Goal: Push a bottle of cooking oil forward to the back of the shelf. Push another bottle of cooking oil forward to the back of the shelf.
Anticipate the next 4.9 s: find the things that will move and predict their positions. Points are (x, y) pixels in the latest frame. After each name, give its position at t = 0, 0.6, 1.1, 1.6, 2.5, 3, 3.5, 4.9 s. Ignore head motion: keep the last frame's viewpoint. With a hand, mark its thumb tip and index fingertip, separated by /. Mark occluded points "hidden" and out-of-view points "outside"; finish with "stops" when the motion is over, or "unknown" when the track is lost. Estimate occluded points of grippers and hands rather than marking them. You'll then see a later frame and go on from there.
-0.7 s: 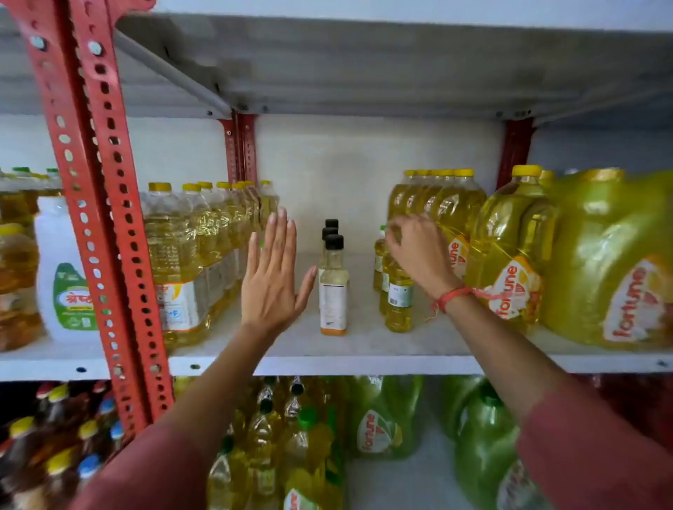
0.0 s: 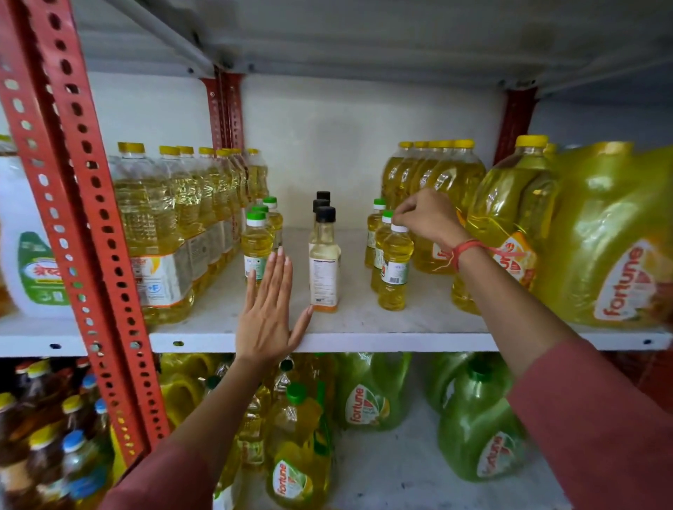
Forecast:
small green-capped oil bottle: (394, 269) (390, 271) (392, 275) (402, 291) (401, 290) (396, 282) stops
black-capped square oil bottle: (325, 264) (325, 264) (325, 264) (325, 264) (325, 264) (325, 264) (321, 266) (324, 280)
left hand: (311, 299)/(283, 258) (311, 302)/(284, 263) (329, 329)/(286, 266) (329, 336)/(290, 269) (325, 348)/(289, 281) (275, 311)/(235, 256) (279, 320)/(239, 258) (285, 337)/(244, 263)
right hand: (396, 219)/(396, 217) (382, 226)/(397, 219) (386, 224)/(403, 218) (396, 238)/(412, 231) (399, 237)/(415, 228) (332, 210)/(355, 204) (311, 216)/(324, 209) (308, 230)/(328, 222)

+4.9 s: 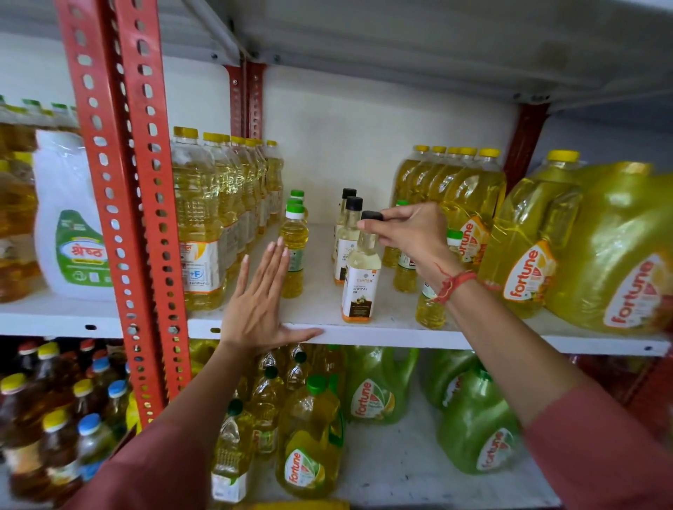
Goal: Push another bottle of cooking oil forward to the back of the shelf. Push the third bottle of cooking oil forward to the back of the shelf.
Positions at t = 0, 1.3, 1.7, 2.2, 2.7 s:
small green-capped oil bottle: (293, 252) (290, 250) (286, 251) (284, 258) (284, 271)
left hand: (323, 325)/(282, 251) (280, 330)/(250, 250) stops
right hand: (356, 223)/(374, 216) (281, 207)/(296, 207) (281, 214)/(290, 213) (272, 215)/(293, 213) (275, 222)/(292, 219)

